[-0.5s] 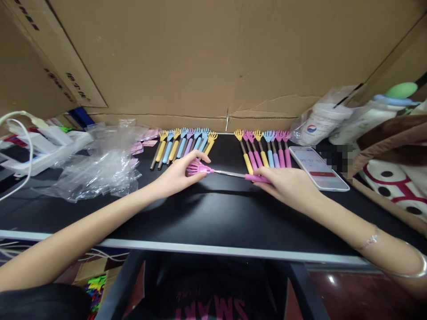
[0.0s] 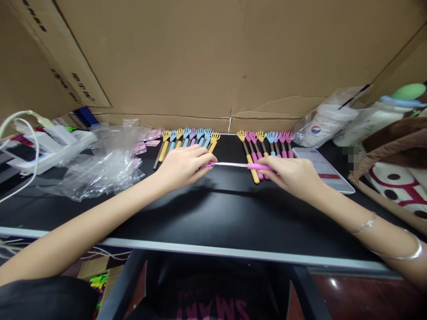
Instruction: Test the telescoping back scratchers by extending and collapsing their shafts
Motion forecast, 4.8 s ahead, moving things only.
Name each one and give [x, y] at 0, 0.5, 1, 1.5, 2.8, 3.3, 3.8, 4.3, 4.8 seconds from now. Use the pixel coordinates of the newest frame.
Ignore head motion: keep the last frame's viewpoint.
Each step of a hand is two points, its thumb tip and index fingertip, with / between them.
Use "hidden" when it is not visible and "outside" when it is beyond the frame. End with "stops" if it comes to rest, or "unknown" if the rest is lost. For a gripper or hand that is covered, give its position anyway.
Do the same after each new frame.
pink telescoping back scratcher: [242, 165] [242, 169] [242, 160] [243, 153] [244, 166] [242, 177] [236, 180] [238, 185] [240, 174]
left hand: [212, 165]/[211, 162] [212, 170]/[210, 167] [195, 160]/[192, 160] [156, 152]/[155, 152] [194, 163]/[189, 162] [215, 174]/[210, 173] [214, 167]/[214, 165] [232, 163]/[230, 164] [219, 157]/[226, 152]
right hand: [260, 171]/[261, 164] [263, 174]/[270, 171] [287, 166]/[294, 162] [329, 163]/[337, 159] [292, 174]/[296, 173] [263, 183]/[266, 180] [264, 199]/[251, 192] [252, 228]/[243, 208] [246, 209]/[239, 187]

